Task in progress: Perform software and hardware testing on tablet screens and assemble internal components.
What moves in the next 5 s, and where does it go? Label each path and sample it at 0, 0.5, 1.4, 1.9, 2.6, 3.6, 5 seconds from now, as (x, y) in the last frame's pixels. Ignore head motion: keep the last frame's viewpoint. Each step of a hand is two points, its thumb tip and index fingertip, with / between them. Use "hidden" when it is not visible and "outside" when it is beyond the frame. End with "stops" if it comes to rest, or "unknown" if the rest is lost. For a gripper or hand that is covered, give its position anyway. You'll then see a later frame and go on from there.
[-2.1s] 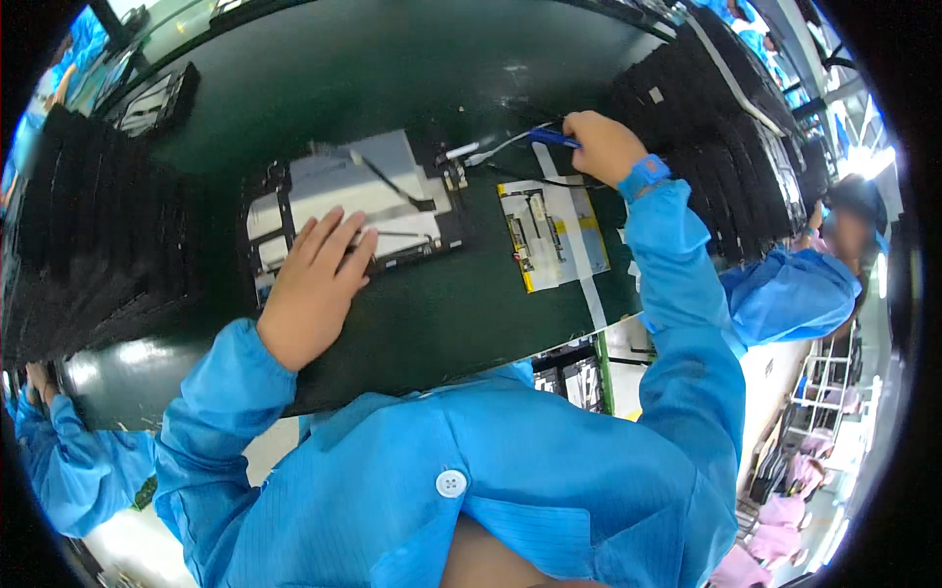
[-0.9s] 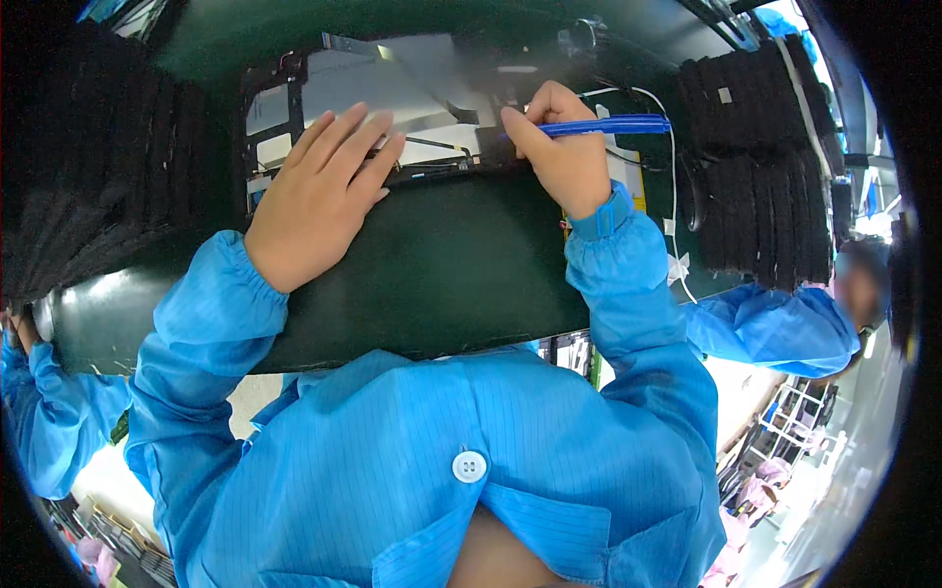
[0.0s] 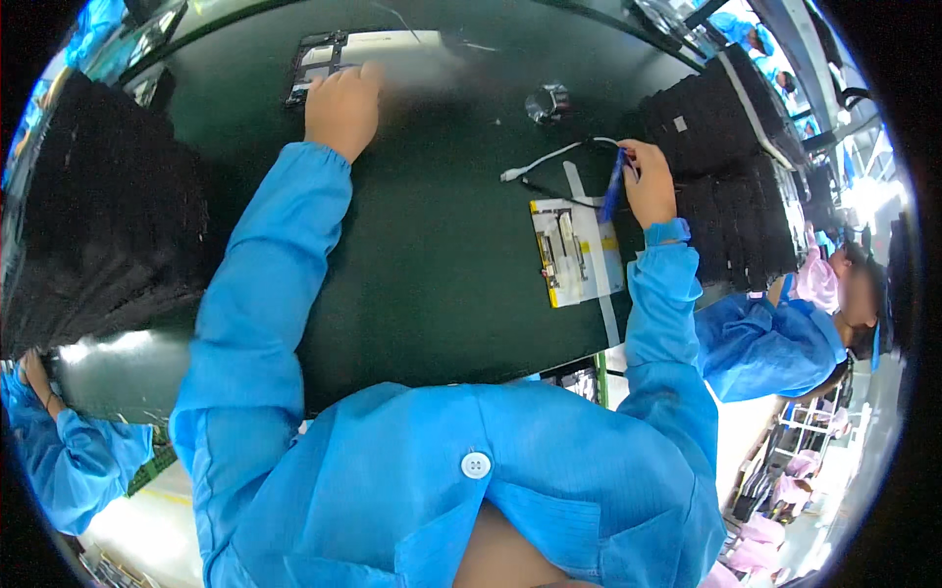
tablet assembly with exposed back: (375, 66) (374, 23) (191, 101) stops
tablet screen assembly with flex cables: hidden hidden hidden (106, 82) (412, 275) (417, 344) (412, 290)
left hand: (367, 90)/(367, 88) (442, 74)/(441, 54) unknown
right hand: (623, 163)/(624, 145) (578, 106)/(554, 78) (33, 184)/(103, 95) outside (523, 273)/(519, 229) (494, 337)/(456, 276) (605, 236)/(604, 227)

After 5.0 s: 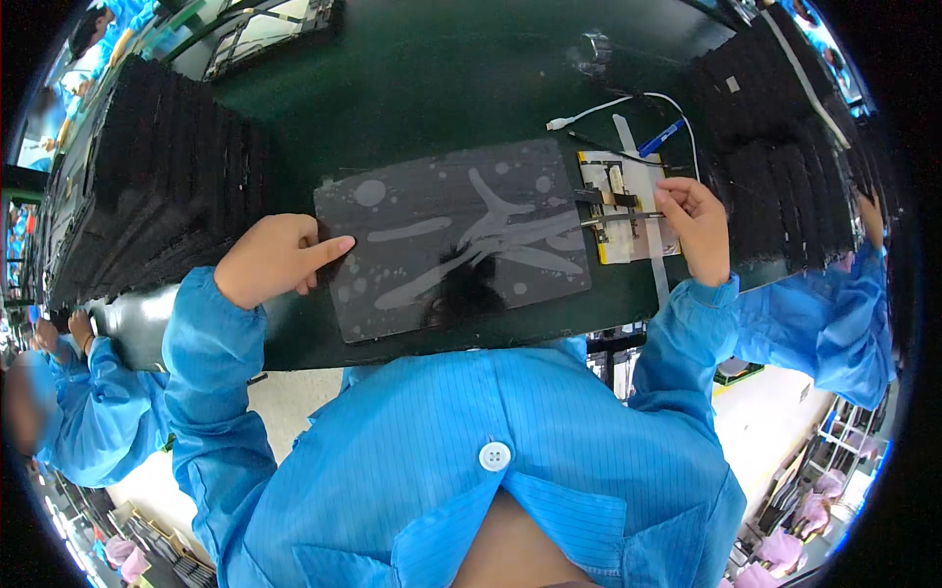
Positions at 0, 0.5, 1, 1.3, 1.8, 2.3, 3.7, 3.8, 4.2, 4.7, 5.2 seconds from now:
tablet screen assembly with flex cables: (453, 240) (414, 187) stops
left hand: (350, 246)/(330, 261) (578, 290)/(583, 273) (529, 283)/(530, 265) (608, 244)/(613, 220) (591, 220)/(585, 209) (582, 216)/(574, 207) stops
right hand: (659, 194)/(658, 185) (608, 222)/(586, 185) (627, 208)/(613, 205) (633, 218)/(621, 205) (608, 204)/(613, 194) (610, 193)/(609, 190) (595, 207)/(604, 199) stops

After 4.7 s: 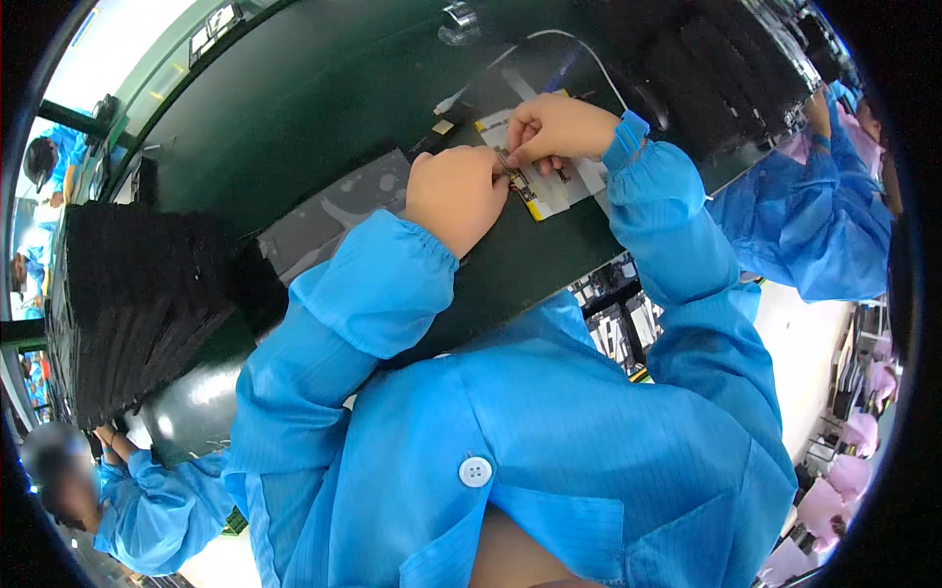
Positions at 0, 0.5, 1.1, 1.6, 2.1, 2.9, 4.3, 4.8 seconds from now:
tablet screen assembly with flex cables: (339, 215) (339, 215) (339, 215) (339, 215) (339, 215) (392, 259) (342, 232) (342, 232)
left hand: (500, 181)/(490, 175) (498, 181)/(490, 174) (498, 181)/(490, 173) (496, 179)/(488, 172) (495, 182)/(488, 172) (397, 213)/(379, 165) (477, 175)/(477, 165) (476, 177)/(474, 170)
right hand: (514, 166)/(519, 155) (513, 171)/(519, 156) (514, 165)/(527, 156) (510, 164)/(523, 157) (511, 171)/(521, 157) (496, 154)/(476, 133) (507, 150)/(510, 144) (507, 152)/(509, 145)

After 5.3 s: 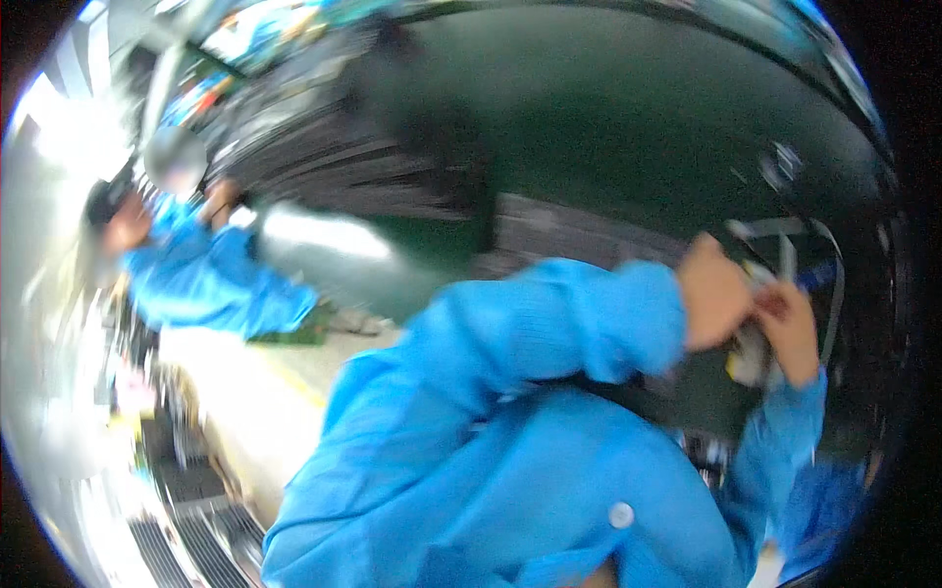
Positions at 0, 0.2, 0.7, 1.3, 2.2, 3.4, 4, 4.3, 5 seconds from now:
tablet screen assembly with flex cables: (581, 243) (581, 243) (581, 243) (618, 280) (603, 292) (640, 268) (625, 273) (636, 260) (659, 250)
left hand: (725, 306)/(721, 305) (739, 296)/(732, 295) (734, 319)/(731, 316) (555, 305)/(534, 241) (481, 200)/(511, 195) (532, 158)/(582, 172) (503, 179)/(546, 200) (524, 163)/(572, 181) (543, 141)/(590, 164)
right hand: (756, 313)/(759, 296) (763, 307)/(770, 299) (767, 305)/(774, 300) (786, 309)/(791, 288) (787, 313)/(791, 290) (697, 386)/(768, 317) (664, 377)/(723, 338) (675, 350)/(738, 309) (791, 289)/(791, 276)

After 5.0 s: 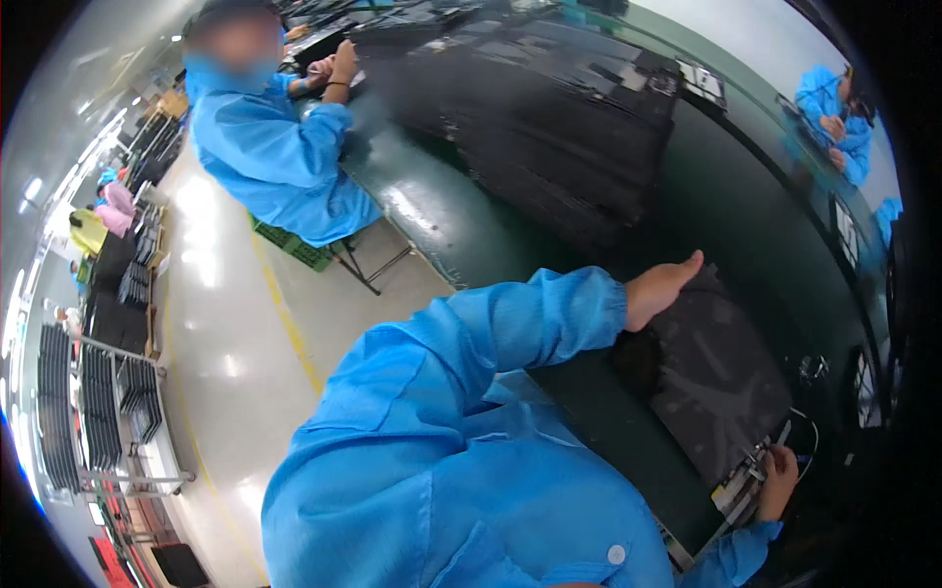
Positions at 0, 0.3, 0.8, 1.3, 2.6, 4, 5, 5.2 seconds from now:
tablet screen assembly with flex cables: (704, 375) (701, 374) (699, 369) hidden (701, 371) (689, 354) stops
left hand: (697, 246)/(712, 285) (682, 245)/(698, 282) (678, 240)/(699, 274) unknown
right hand: (770, 456)/(775, 446) (768, 456)/(767, 453) (769, 448)/(769, 447) (770, 448)/(769, 448) outside/(587, 585) (712, 278)/(713, 251) (734, 428)/(735, 406) (735, 373)/(726, 348)

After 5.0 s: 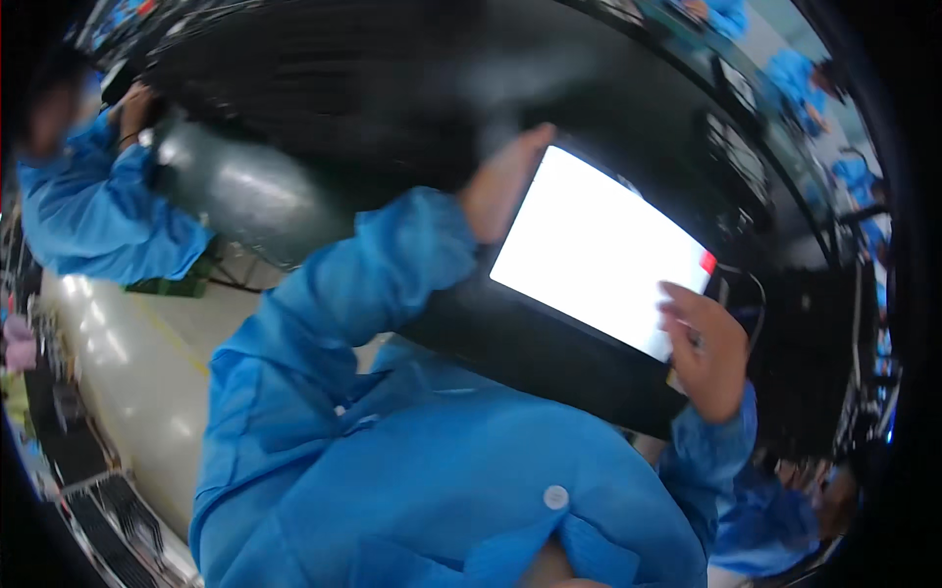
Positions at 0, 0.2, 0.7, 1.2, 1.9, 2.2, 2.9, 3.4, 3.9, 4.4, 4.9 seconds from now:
tablet screen assembly with flex cables: (601, 250) (596, 252) (608, 256) (614, 257) (617, 260) (612, 261) (611, 255) (611, 250) stops
clear protective film: (612, 261) (612, 261) (612, 261) (612, 261) (669, 298) (694, 306) (628, 290) (612, 251) stops
left hand: (547, 160)/(583, 165) (537, 140)/(563, 154) (542, 138)/(579, 151) (560, 172)/(582, 175) (589, 205)/(578, 172) (581, 191)/(577, 171) (552, 135)/(576, 161) (549, 133)/(582, 165) (539, 118)/(579, 154) (526, 113)/(562, 138) (535, 118)/(573, 149)
right hand: (675, 320)/(667, 296) (658, 267)/(639, 241) (754, 255)/(717, 269) (684, 335)/(707, 312) (774, 295)/(733, 301) (812, 318)/(777, 326) (592, 384)/(607, 346) (591, 281)/(588, 232) (700, 331)/(708, 321) (672, 335)/(702, 316) (678, 335)/(702, 322)

